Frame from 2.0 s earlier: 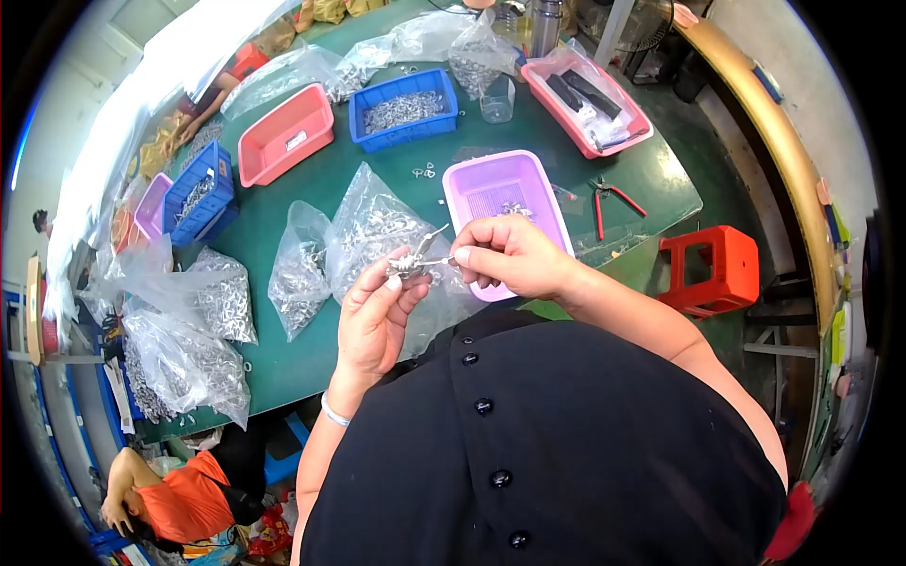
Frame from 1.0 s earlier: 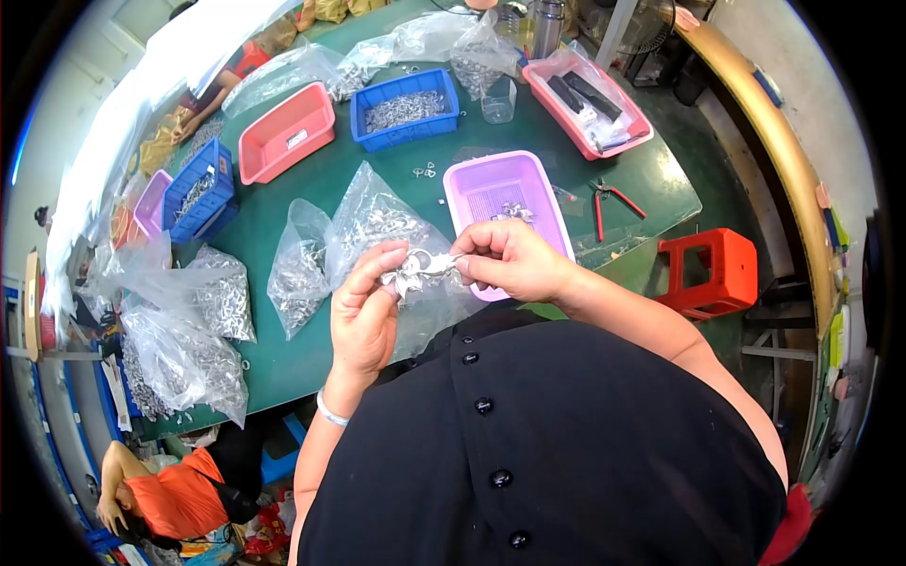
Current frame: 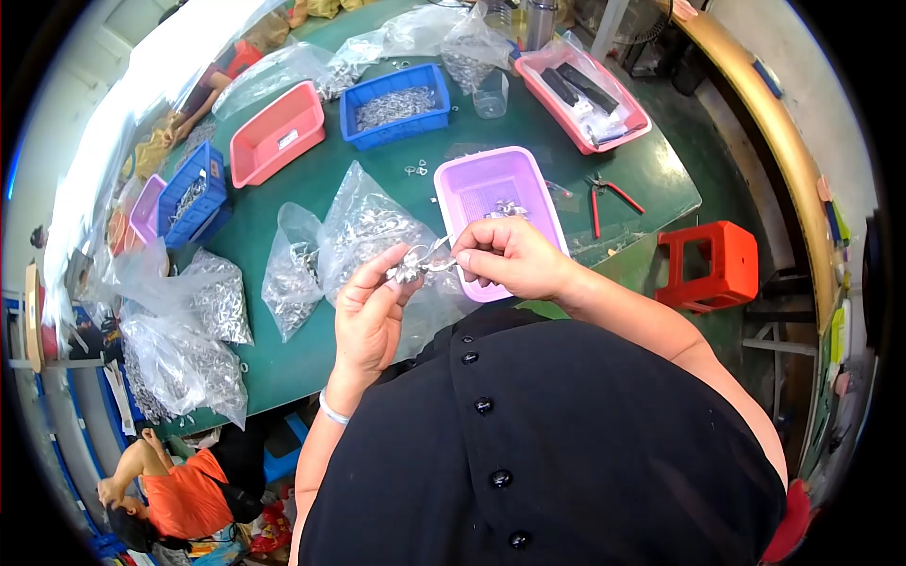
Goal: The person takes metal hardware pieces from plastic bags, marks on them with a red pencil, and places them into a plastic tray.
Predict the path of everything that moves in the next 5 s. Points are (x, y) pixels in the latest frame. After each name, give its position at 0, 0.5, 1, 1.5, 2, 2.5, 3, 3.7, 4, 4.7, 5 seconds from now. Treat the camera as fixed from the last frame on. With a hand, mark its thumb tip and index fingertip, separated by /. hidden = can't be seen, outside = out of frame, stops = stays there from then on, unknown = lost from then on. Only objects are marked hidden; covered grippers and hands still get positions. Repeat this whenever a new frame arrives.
silver flower-shaped metal ornament: (415, 266) (433, 253) (444, 242) (440, 245) (409, 261) (337, 315) (309, 391) (338, 397) (362, 360) (311, 280) (307, 276)
purple plastic tray: (500, 212) (500, 212) (500, 212) (500, 212) (500, 212) (501, 215) (511, 162) (494, 191) (476, 187) stops
large clear bag of metal pieces: (375, 241) (375, 241) (375, 241) (375, 241) (375, 241) (375, 241) (375, 241) (375, 241) (376, 261) (357, 239) (353, 232)
left hand: (393, 284)/(398, 248) (412, 269)/(418, 235) (422, 256)/(430, 227) (421, 252)/(431, 228) (385, 267)/(398, 244) (320, 326)/(331, 298) (300, 405)/(302, 379) (309, 376)/(334, 376) (384, 354)/(375, 371) (303, 249)/(312, 253) (299, 246)/(306, 249)
right hand: (461, 258)/(454, 263) (481, 245)/(478, 253) (488, 236)/(486, 244) (502, 220)/(500, 231) (585, 203)/(586, 201) (555, 193)/(560, 194) (558, 160)/(550, 143) (535, 174)/(533, 160) (500, 262)/(506, 254) (427, 299)/(411, 292) (409, 291)/(399, 283)

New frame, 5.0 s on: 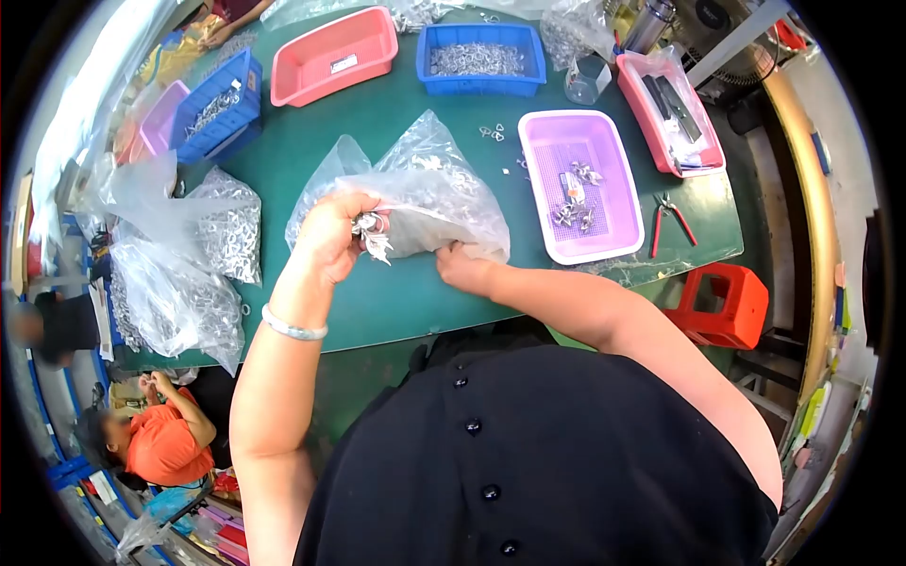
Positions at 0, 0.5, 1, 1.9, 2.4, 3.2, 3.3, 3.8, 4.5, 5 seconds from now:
silver flower-shaped metal ornament: (372, 235) (366, 183) (367, 208) (427, 299) (424, 321) (422, 335) (418, 336) (408, 332) stops
red pencil: (449, 266) (440, 289) (423, 330) (531, 277) (754, 306) (680, 329) (676, 340) (635, 343) (632, 328) (635, 327)
left hand: (370, 196)/(377, 201) (365, 145)/(375, 149) (367, 159)/(381, 171) (453, 316)/(441, 258) (445, 335)/(441, 287) (443, 350)/(434, 295) (439, 349)/(431, 294) (430, 346)/(422, 291) stops
right hand: (460, 264)/(450, 252) (456, 268)/(458, 260) (446, 338)/(436, 330) (497, 310)/(488, 293) (819, 284)/(717, 199) (642, 334)/(602, 316) (596, 360)/(598, 340) (541, 354)/(561, 335) (539, 339)/(556, 323) (538, 335)/(555, 319)

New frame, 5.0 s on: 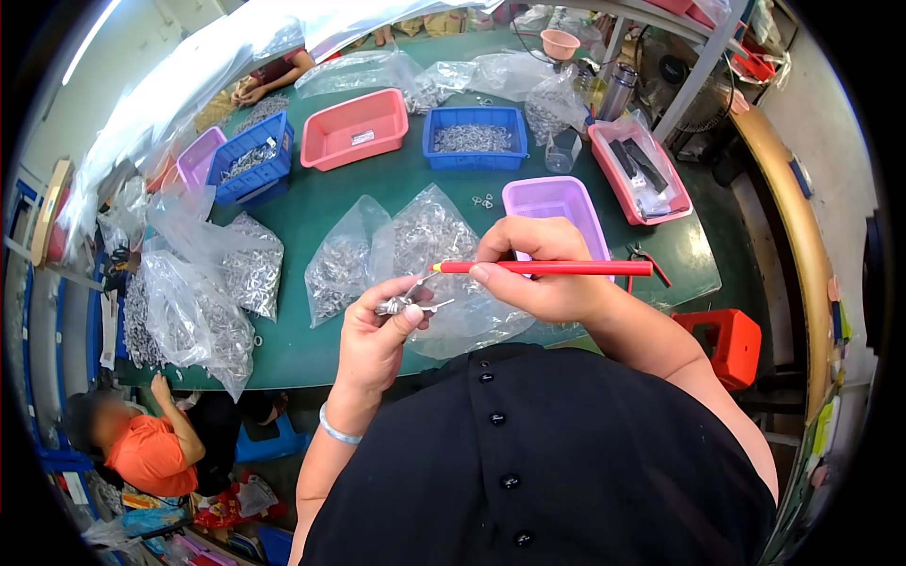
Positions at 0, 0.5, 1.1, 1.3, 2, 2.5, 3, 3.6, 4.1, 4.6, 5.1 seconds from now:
silver flower-shaped metal ornament: (402, 303) (400, 305) (402, 310) (407, 315) (417, 320) (415, 316) (444, 312) (525, 236) (553, 223) (607, 191) hidden
silver flower-shaped metal ornament: (563, 230) (563, 230) (563, 230) (563, 230) (563, 230) (563, 230) hidden hidden (581, 224) (600, 212) (556, 218)
red pencil: (544, 267) (541, 283) (543, 286) (551, 277) (552, 288) (559, 308) (648, 252) (572, 241) (588, 235) (629, 229) (616, 237)
left hand: (417, 313)/(414, 279) (416, 314)/(413, 281) (417, 318)/(416, 285) (419, 322)/(418, 288) (432, 328)/(429, 294) (431, 326)/(429, 291) (452, 320)/(451, 288) (523, 247)/(523, 244) (542, 220)/(531, 213) (583, 216)/(586, 212) (541, 232)/(542, 208)
right hand: (479, 274)/(491, 267) (481, 289)/(489, 282) (483, 292)/(493, 287) (488, 282)/(499, 275) (489, 293)/(500, 286) (498, 311)/(508, 306) (617, 233)/(605, 223) (566, 241)/(569, 228) (585, 234)/(587, 224) (619, 228)/(622, 210) (584, 242)/(593, 207)

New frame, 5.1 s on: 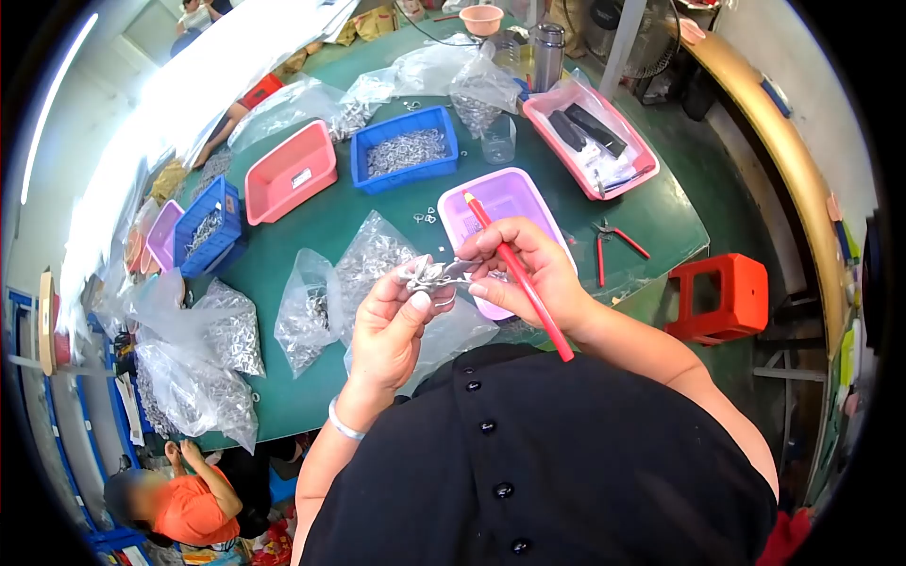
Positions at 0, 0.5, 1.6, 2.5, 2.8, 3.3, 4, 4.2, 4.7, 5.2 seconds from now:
silver flower-shaped metal ornament: (433, 276) (383, 321) (385, 320) (373, 318) (377, 320) (373, 325) (369, 335) (370, 336) (363, 336) (358, 334)
red pencil: (518, 276) (467, 314) (473, 307) (458, 296) (457, 292) (456, 297) (439, 326) (443, 328) (439, 333) (435, 334)
left hand: (423, 294)/(424, 261) (377, 331)/(382, 295) (353, 325)/(385, 309) (341, 325)/(371, 309) (346, 332)/(374, 312) (343, 331)/(372, 316) (350, 320)/(380, 318) (347, 323)/(376, 319) (341, 329)/(365, 302) (341, 334)/(351, 291)
right hand: (478, 291)/(479, 248) (431, 331)/(423, 288) (429, 304)/(424, 278) (420, 292)/(413, 279) (417, 294)/(411, 279) (415, 301)/(412, 284) (392, 326)/(389, 306) (394, 329)/(390, 308) (398, 336)/(390, 316) (397, 338)/(388, 319)

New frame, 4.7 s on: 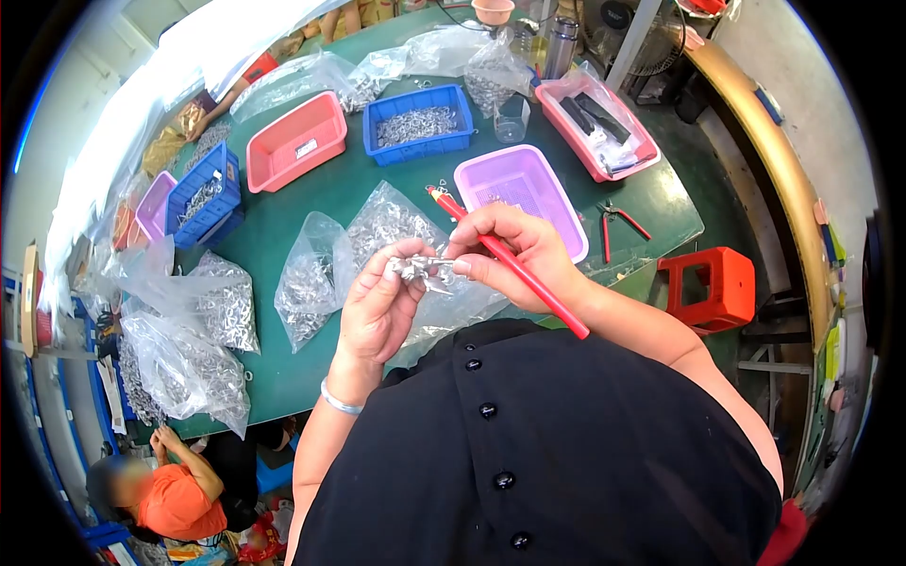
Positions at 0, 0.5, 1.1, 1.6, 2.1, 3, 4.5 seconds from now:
silver flower-shaped metal ornament: (422, 269) (417, 265) (410, 258) (408, 252) (414, 252) (471, 242) (541, 195)
red pencil: (508, 262) (505, 262) (504, 252) (501, 244) (502, 243) (548, 229) (549, 192)
left hand: (389, 267)/(414, 241) (390, 271)/(400, 227) (390, 277)/(377, 219) (389, 279)/(371, 216) unknown
right hand: (463, 267)/(459, 243) (462, 269)/(458, 245) (466, 258)/(457, 229) (463, 251)/(455, 218) (466, 248)/(458, 216) (509, 226)/(505, 199) (547, 185)/(539, 177)

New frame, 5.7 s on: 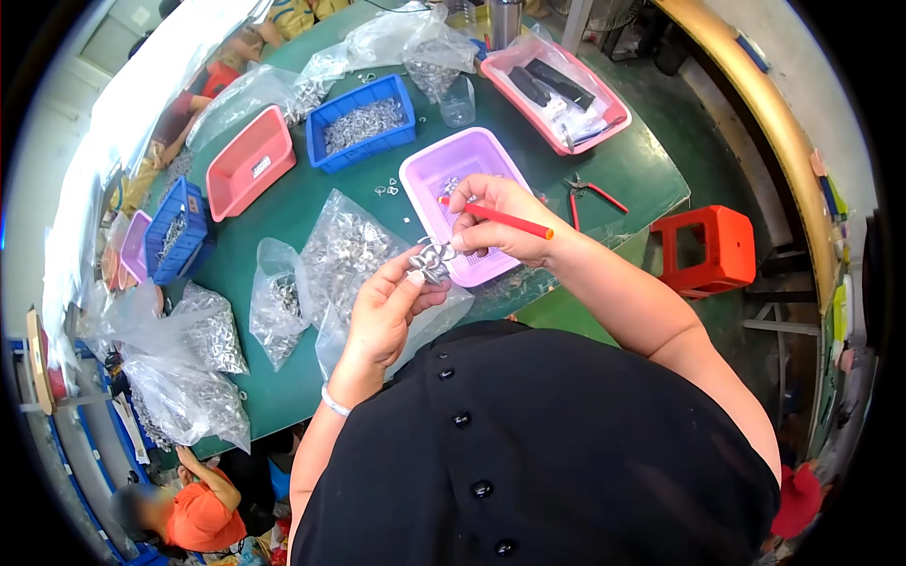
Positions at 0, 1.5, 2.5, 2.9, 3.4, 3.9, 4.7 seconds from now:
silver flower-shaped metal ornament: (432, 260) (404, 260) (404, 266) (407, 266) (409, 268) (417, 263) (428, 248)
red pencil: (497, 216) (476, 224) (470, 252) (475, 256) (480, 261) (490, 258) (492, 244)
left hand: (418, 273)/(427, 250) (366, 265)/(396, 261) (363, 269)/(392, 270) (366, 267)/(397, 271) (367, 264)/(396, 266) (371, 263)/(402, 257) (379, 240)/(421, 279)
right hand: (459, 242)/(456, 215) (430, 228)/(430, 212) (434, 244)/(432, 227) (440, 250)/(437, 233) (445, 253)/(441, 232) (457, 253)/(450, 231) (462, 231)/(453, 217)

